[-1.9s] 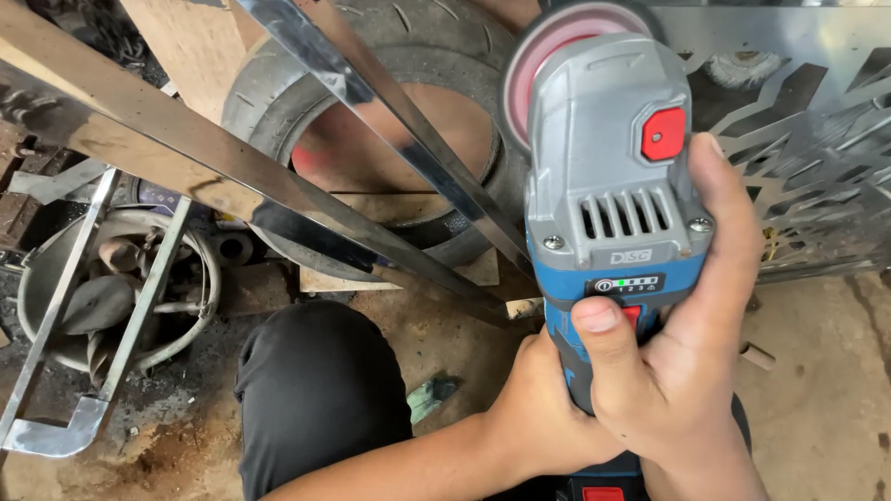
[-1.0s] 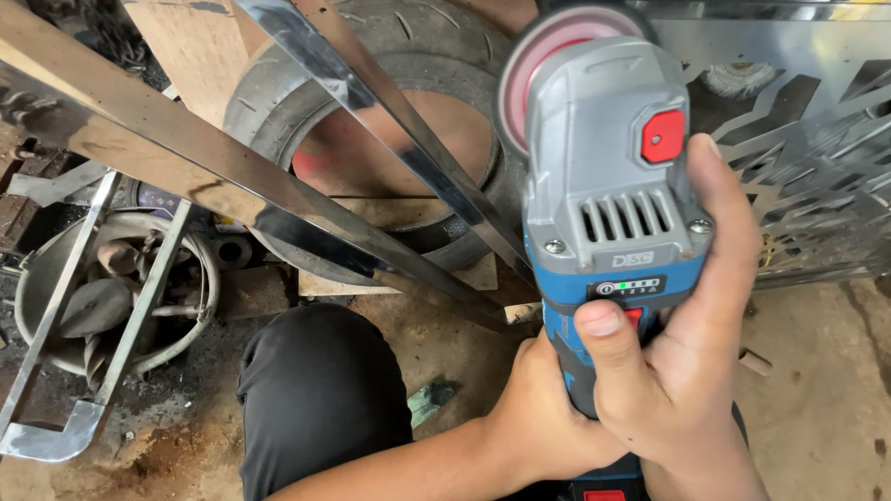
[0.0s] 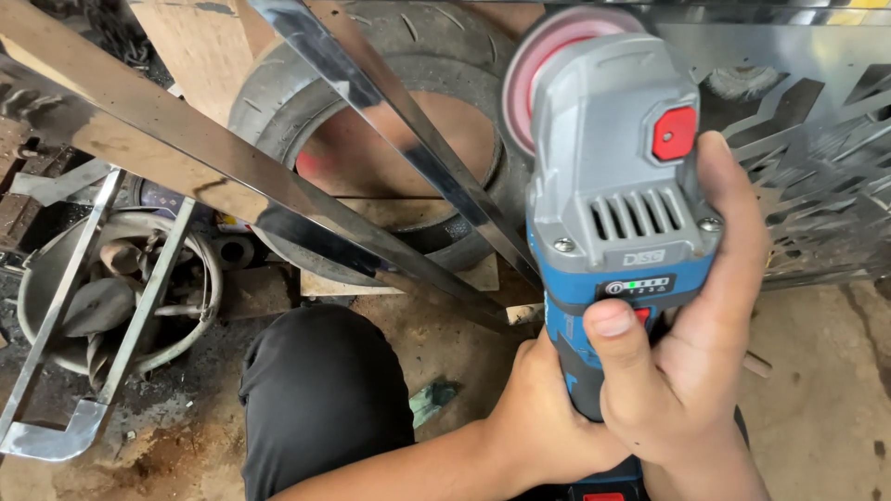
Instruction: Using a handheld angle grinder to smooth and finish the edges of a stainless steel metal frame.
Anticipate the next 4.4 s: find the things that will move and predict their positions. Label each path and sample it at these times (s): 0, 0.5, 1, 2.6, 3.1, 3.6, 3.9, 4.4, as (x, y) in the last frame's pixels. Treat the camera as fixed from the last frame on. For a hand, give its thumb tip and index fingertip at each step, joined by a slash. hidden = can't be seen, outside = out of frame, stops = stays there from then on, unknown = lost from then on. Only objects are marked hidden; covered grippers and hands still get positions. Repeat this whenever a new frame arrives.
blue and grey cordless angle grinder: (620, 267) (641, 276) (673, 284) (720, 250) (728, 231) (691, 257) (669, 272) (713, 247)
left hand: (643, 404)/(610, 340) (657, 422)/(630, 332) (648, 364)/(675, 434) (684, 336)/(700, 477) (690, 345)/(677, 485) (700, 359)/(787, 406) outside/(769, 336) outside/(816, 322)
right hand: (607, 307)/(716, 146) (632, 314)/(745, 174) (689, 319)/(734, 123) unknown

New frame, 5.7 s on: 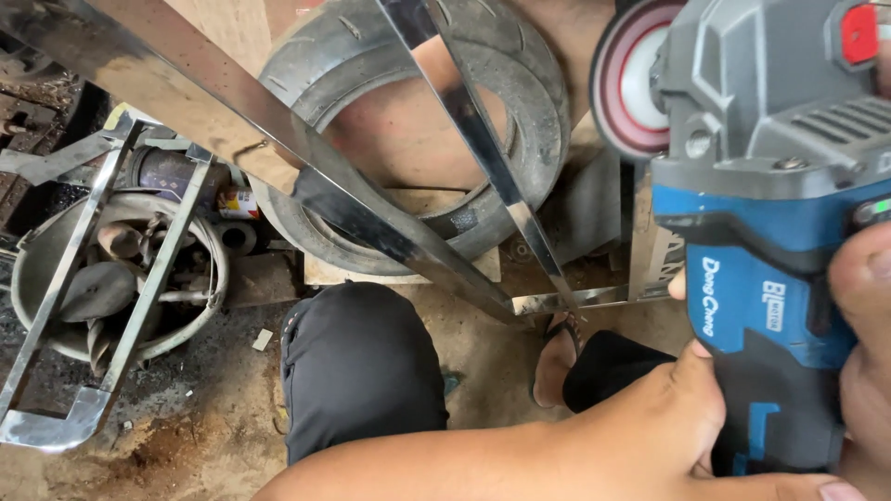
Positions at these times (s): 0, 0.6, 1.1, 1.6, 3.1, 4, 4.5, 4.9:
blue and grey cordless angle grinder: (763, 234) (701, 344) (684, 307) (695, 285) (711, 260) (657, 260) (651, 251) (631, 247)
left hand: (828, 484)/(875, 313) (702, 424)/(696, 361) (704, 428)/(681, 361) (704, 409)/(687, 347) (709, 394)/(686, 329) (612, 364)/(599, 328) (596, 355)/(590, 324) (590, 340)/(582, 320)
right hand: (844, 239)/(699, 255) (712, 387)/(799, 257) (699, 338)/(782, 239) (715, 310)/(802, 207) (736, 282)/(847, 164) (674, 281)/(788, 217) (657, 273)/(787, 215) (635, 269)/(767, 203)

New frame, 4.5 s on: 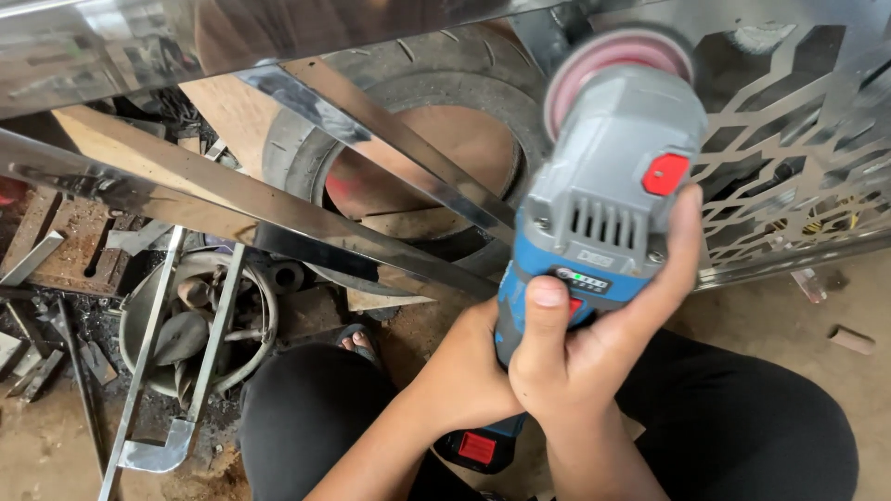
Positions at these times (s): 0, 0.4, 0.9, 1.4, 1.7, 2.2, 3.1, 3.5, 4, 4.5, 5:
blue and grey cordless angle grinder: (582, 256) (560, 254) (560, 255) (559, 261) (564, 277) (622, 282) (609, 259) (603, 256) (613, 259) stops
left hand: (559, 365)/(557, 332) (550, 350)/(546, 329) (544, 353)/(539, 329) (546, 361)/(539, 334) (576, 382)/(563, 342) (633, 438)/(625, 360) (627, 416)/(601, 338) (620, 417)/(589, 332) (624, 416)/(597, 325) (624, 417)/(593, 324) (628, 419)/(598, 333)
right hand: (547, 286)/(690, 205) (525, 285)/(668, 196) (523, 286)/(666, 194) (522, 293)/(663, 196) (535, 307)/(661, 201) (614, 309)/(704, 210) (585, 287)/(695, 154) (574, 289)/(690, 149) (589, 288)/(702, 156) (588, 288)/(704, 153) (596, 294)/(705, 170)

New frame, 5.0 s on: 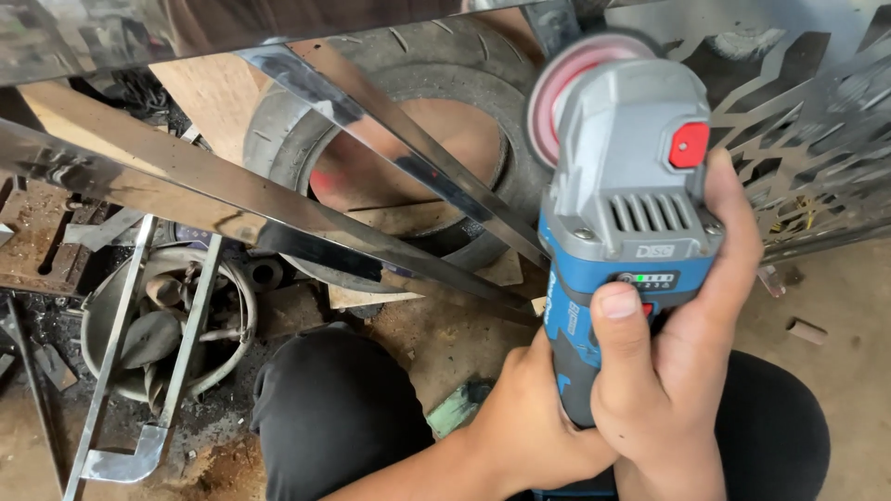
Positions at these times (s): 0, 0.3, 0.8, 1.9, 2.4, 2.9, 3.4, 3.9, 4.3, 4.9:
blue and grey cordless angle grinder: (624, 259) (618, 254) (630, 263) (593, 258) (604, 267) (628, 288) (660, 306) (592, 299) (568, 284) (556, 276)
left hand: (630, 412)/(596, 328) (625, 406)/(595, 329) (628, 416)/(593, 327) (608, 409)/(577, 341) (615, 422)/(582, 340) (620, 441)/(588, 359) (577, 449)/(563, 372) (516, 393)/(492, 315) (488, 373)/(477, 321) (482, 366)/(469, 315)
right hand: (616, 288)/(719, 166) (604, 283)/(717, 148) (620, 289)/(717, 173) (576, 293)/(680, 157) (589, 298)/(684, 177) (622, 323)/(718, 212) (732, 363)/(628, 291) (632, 341)/(563, 269) (576, 303)/(608, 267) (573, 281)/(573, 244)

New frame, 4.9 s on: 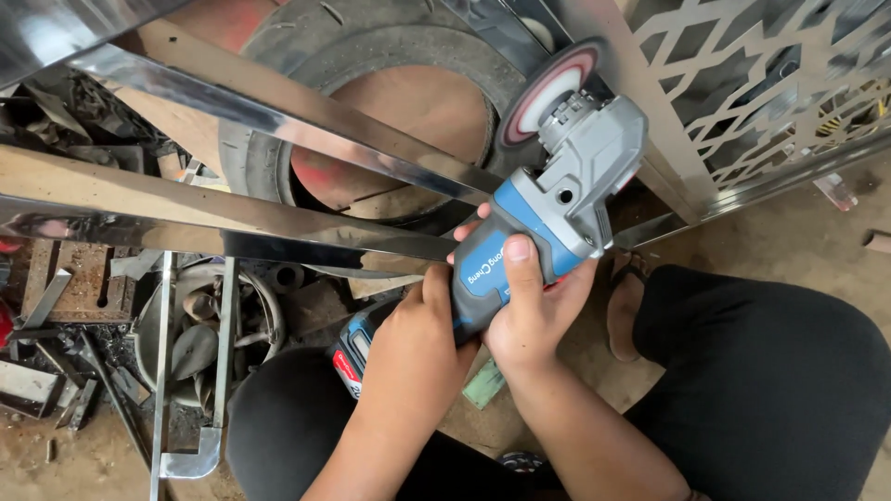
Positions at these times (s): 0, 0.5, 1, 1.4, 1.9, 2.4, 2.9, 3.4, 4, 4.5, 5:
blue and grey cordless angle grinder: (522, 234) (505, 229) (536, 236) (500, 227) (541, 235) (521, 233) (514, 230) (549, 236) (545, 239) (547, 239) (516, 231)
left hand: (471, 339)/(449, 289) (466, 336)/(432, 277) (475, 344)/(454, 279) (475, 333)/(435, 287) (480, 337)/(459, 291) (475, 340)/(450, 290) (471, 338)/(445, 280) (485, 340)/(471, 291) (482, 343)/(468, 278) (483, 343)/(471, 287) (468, 336)/(440, 264)
right hand: (514, 238)/(523, 196) (494, 237)/(490, 206) (530, 239)/(544, 202) (496, 244)/(534, 194) (551, 245)/(579, 214) (529, 243)/(582, 204) (526, 241)/(579, 197) (560, 242)/(590, 221) (557, 247)/(592, 220) (557, 244)/(592, 218) (531, 246)/(589, 197)

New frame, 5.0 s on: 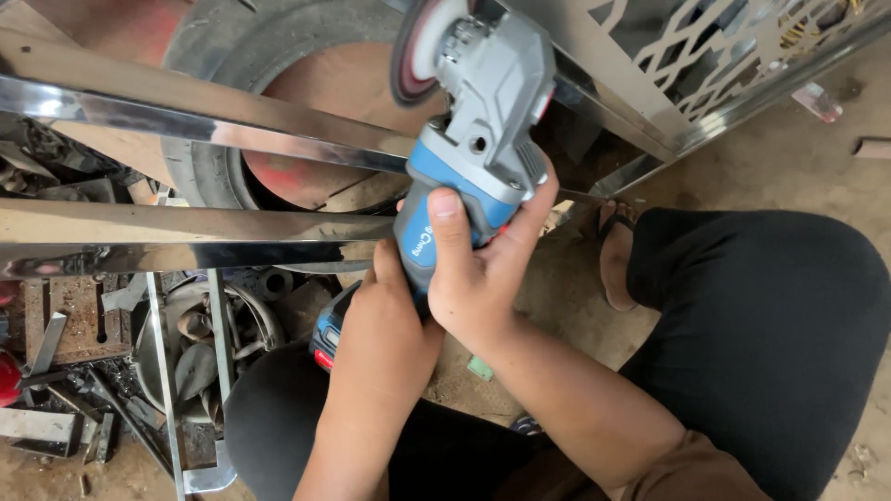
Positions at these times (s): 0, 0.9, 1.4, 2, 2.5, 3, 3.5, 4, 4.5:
blue and grey cordless angle grinder: (454, 192) (503, 199) (454, 197) (476, 198) (514, 196) (467, 202) (502, 201) (534, 198) (551, 196)
left hand: (434, 308)/(395, 241) (462, 320)/(432, 263) (433, 313)/(406, 259) (445, 312)/(421, 261) (472, 314)/(443, 262) (441, 316)/(413, 266) (456, 314)/(441, 273) (481, 305)/(453, 263) (488, 302)/(467, 262)
right hand: (449, 201)/(510, 141) (496, 196)/(544, 167) (457, 208)/(510, 154) (484, 206)/(524, 158) (518, 201)/(546, 171) (481, 216)/(526, 159) (515, 206)/(534, 180) (550, 201)/(558, 189) (571, 196)/(582, 183)

